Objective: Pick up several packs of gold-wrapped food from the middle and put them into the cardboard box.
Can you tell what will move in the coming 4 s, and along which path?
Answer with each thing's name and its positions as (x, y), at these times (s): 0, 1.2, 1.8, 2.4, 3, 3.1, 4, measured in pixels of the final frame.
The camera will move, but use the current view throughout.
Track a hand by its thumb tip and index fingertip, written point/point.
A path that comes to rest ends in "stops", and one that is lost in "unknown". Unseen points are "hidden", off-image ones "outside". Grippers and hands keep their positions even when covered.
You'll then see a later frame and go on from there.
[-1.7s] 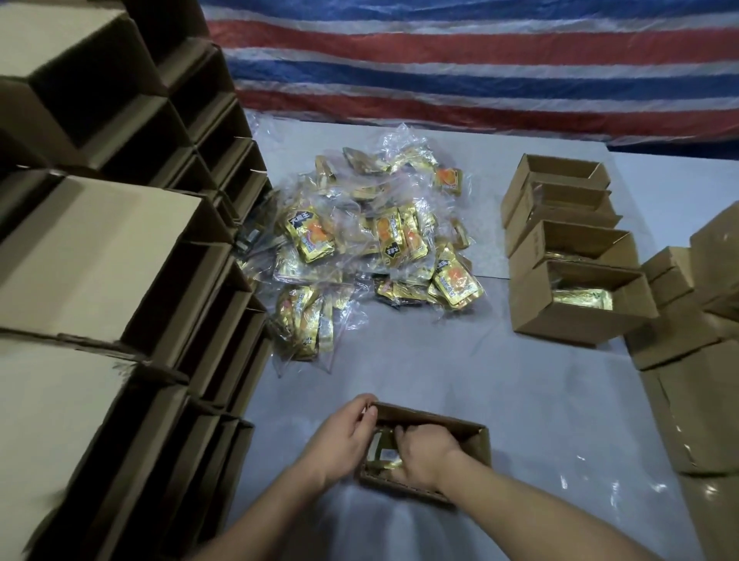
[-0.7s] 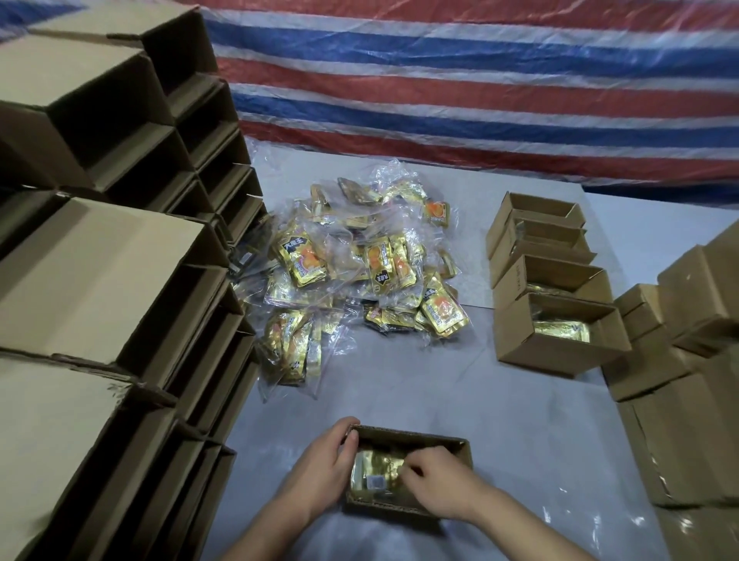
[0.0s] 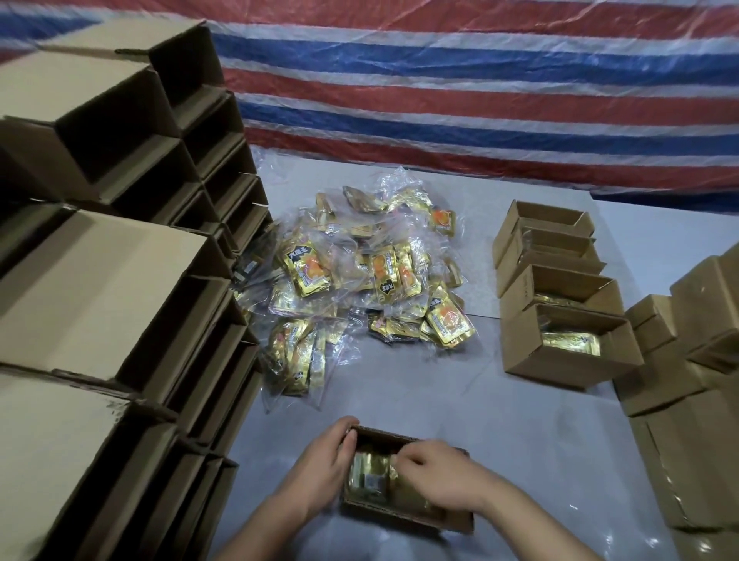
small open cardboard box: (406, 480) (395, 375) (393, 375) (416, 426) (422, 492) (421, 494) (425, 500)
clear bag of gold food packs: (381, 478) (407, 427) (407, 427) (407, 427) hidden hidden hidden
clear bag of gold food packs: (395, 273) (397, 261) (406, 267) (492, 331) (419, 486) (418, 491) (395, 500)
left hand: (357, 431)/(369, 429) (364, 353)/(368, 356) (364, 353)/(367, 360) (369, 384)/(374, 391) (372, 436)/(371, 445) (371, 439)/(375, 446) (376, 445)/(382, 453)
right hand: (389, 456)/(403, 486) (367, 285)/(411, 252) (387, 286)/(423, 257) (484, 332)/(462, 325) (426, 511)/(415, 482) (421, 513)/(419, 497) (396, 507)/(406, 518)

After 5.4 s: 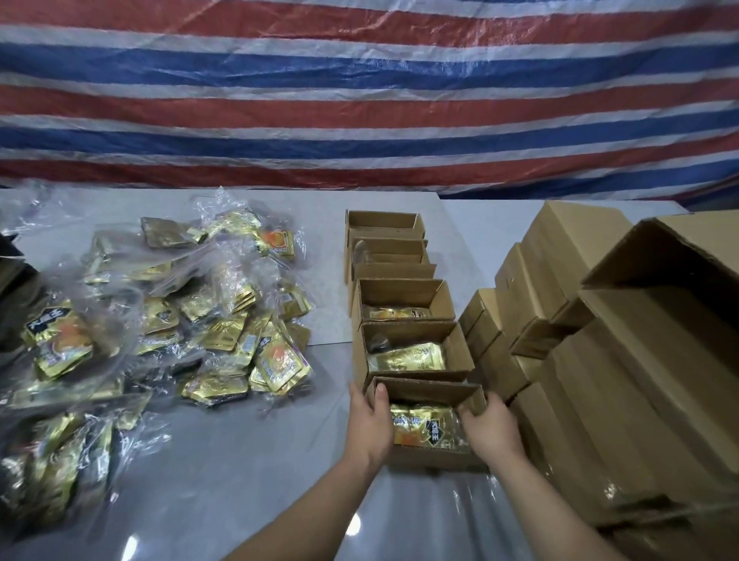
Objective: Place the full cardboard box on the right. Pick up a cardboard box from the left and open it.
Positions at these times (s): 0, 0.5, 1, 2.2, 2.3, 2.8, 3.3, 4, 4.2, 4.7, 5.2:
small open cardboard box: (427, 425) (414, 376) (416, 370) (420, 377) stops
left hand: (380, 383)/(353, 375) (367, 337)/(355, 331) (373, 330)/(358, 331) unknown
right hand: (461, 406)/(467, 403) (453, 348)/(448, 353) (454, 334)/(455, 346) outside outside unknown

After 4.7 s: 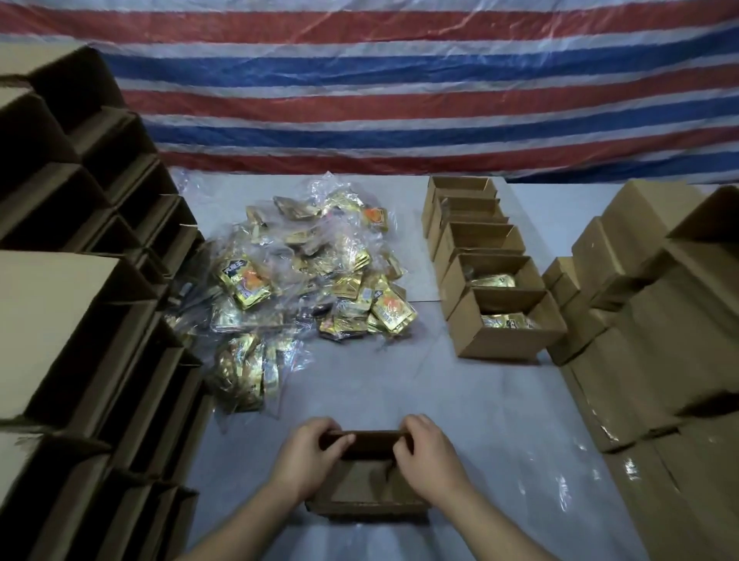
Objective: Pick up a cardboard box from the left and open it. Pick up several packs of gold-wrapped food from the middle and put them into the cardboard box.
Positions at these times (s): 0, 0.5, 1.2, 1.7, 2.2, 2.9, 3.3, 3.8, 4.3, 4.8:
small open cardboard box: (369, 474) (367, 481) (368, 466) (368, 466) (368, 466) (368, 466) (368, 466) (366, 487) (375, 490) (383, 504)
clear bag of gold food packs: (390, 308) (390, 308) (390, 308) (395, 308) (383, 259) (391, 276) (404, 298) (382, 408) (359, 487) (356, 511)
left hand: (352, 437)/(342, 443) (336, 433)/(334, 446) (360, 314)/(356, 295) (393, 317)/(406, 287) (395, 267)/(386, 238) (374, 213)/(396, 247) (390, 237)/(400, 249) (320, 438)/(318, 435) (321, 443)/(329, 463) (324, 454)/(333, 473)
right hand: (399, 436)/(400, 438) (393, 436)/(396, 435) (408, 346)/(406, 359) (437, 352)/(433, 361) (386, 300)/(409, 276) (398, 240)/(393, 246) (387, 276)/(373, 269) (368, 449)/(367, 393) (371, 510)/(372, 503) (354, 536)/(346, 480)

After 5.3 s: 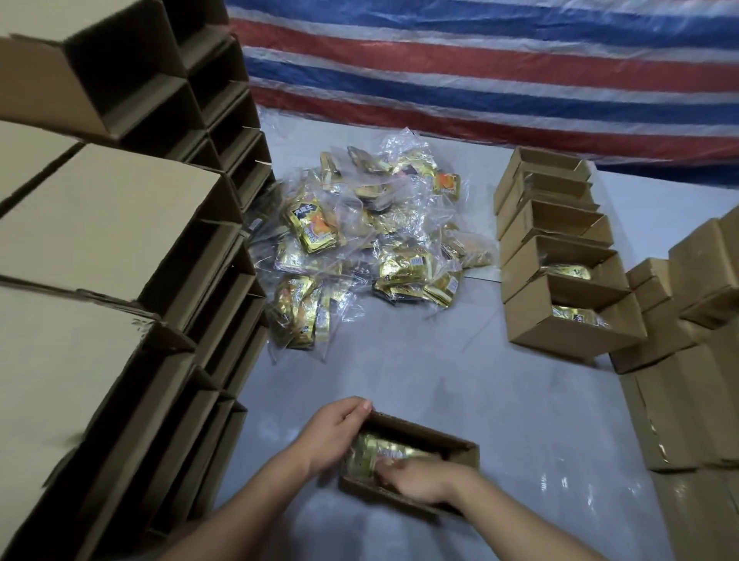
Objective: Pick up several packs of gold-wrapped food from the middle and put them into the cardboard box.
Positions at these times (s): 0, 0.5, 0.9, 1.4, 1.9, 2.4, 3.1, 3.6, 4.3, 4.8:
small open cardboard box: (410, 465) (396, 455) (391, 440) (391, 440) (391, 440) (391, 440) (391, 440) (397, 461) stops
clear bag of gold food packs: (404, 266) (404, 266) (422, 261) (421, 275) (436, 253) (470, 267) (415, 379) (370, 456) (380, 450) (390, 448)
left hand: (369, 402)/(369, 421) (359, 387)/(361, 404) (426, 275)/(423, 251) (426, 282)/(423, 248) (435, 217)/(444, 230) (482, 198)/(500, 237) (375, 384)/(369, 380) (354, 405)/(354, 429) (356, 401)/(356, 424) (352, 402)/(357, 407)
right hand: (375, 461)/(386, 477) (414, 411)/(415, 396) (451, 353)/(449, 361) (497, 317)/(488, 324) (491, 265)/(480, 269) (496, 230)/(457, 229) (398, 412)/(395, 355) (352, 479)/(369, 439) (358, 451)/(361, 464) (364, 445)/(365, 449)

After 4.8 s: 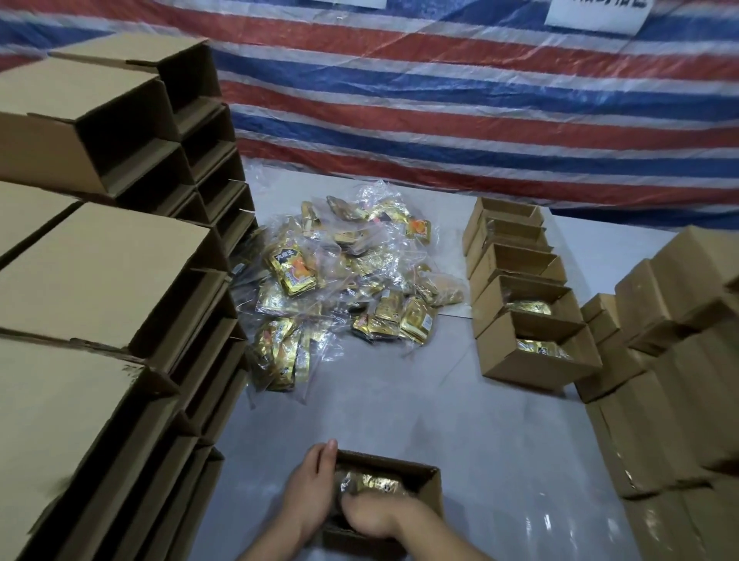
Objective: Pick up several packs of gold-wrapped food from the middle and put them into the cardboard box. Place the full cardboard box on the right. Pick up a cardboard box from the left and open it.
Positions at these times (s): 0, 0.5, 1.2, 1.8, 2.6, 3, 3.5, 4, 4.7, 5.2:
small open cardboard box: (379, 504) (467, 474) (541, 405) (533, 371) (545, 351) stops
small open cardboard box: (81, 127) (81, 127) (81, 127) (81, 127) (81, 127) (81, 127) (81, 127) (92, 141) (163, 86) (439, 202)
clear bag of gold food packs: (369, 488) (540, 345) stops
left hand: (331, 442)/(336, 447) (438, 413)/(439, 424) (528, 351)/(484, 350) (513, 318)/(498, 322) (445, 349)/(438, 353) (401, 312)/(409, 328) (368, 198)/(374, 201) (97, 116)/(45, 72) outside (409, 108)/(420, 108)
right hand: (343, 485)/(345, 491) (515, 456)/(542, 449) (591, 389)/(619, 376) (589, 348)/(582, 352) (549, 342)/(557, 328) (447, 328)/(443, 337) (370, 257)/(358, 273) (206, 143)/(210, 137) (205, 21)/outside (505, 142)/(499, 139)

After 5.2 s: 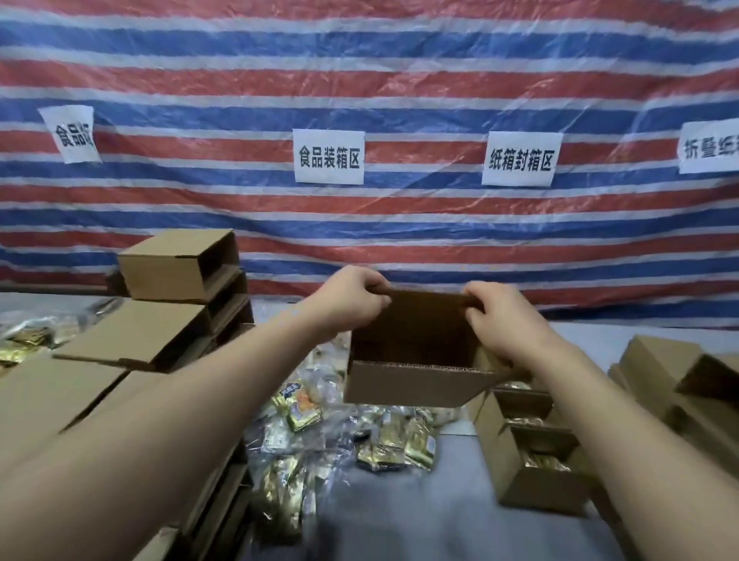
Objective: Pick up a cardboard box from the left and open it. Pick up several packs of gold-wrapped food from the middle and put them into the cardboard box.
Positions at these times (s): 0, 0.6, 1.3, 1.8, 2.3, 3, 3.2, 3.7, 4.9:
small open cardboard box: (421, 347) outside outside outside outside outside outside outside outside
clear bag of gold food packs: (298, 405) (298, 405) (298, 405) (297, 398) (291, 396) (387, 391) (429, 402) (483, 455) outside
left hand: (390, 294)/(398, 292) (419, 519)/(414, 525) (400, 538)/(383, 558) (323, 405)/(308, 409) (320, 409)/(285, 385) (399, 397)/(384, 364) (435, 407)/(430, 376) (374, 501)/(370, 484) outside/(384, 534)
right hand: (461, 306)/(455, 307) (463, 526)/(462, 531) (442, 559)/outside (422, 460)/(422, 474) (416, 450)/(419, 468) (394, 372)/(379, 379) (425, 377)/(404, 379) (487, 409)/(463, 419) outside

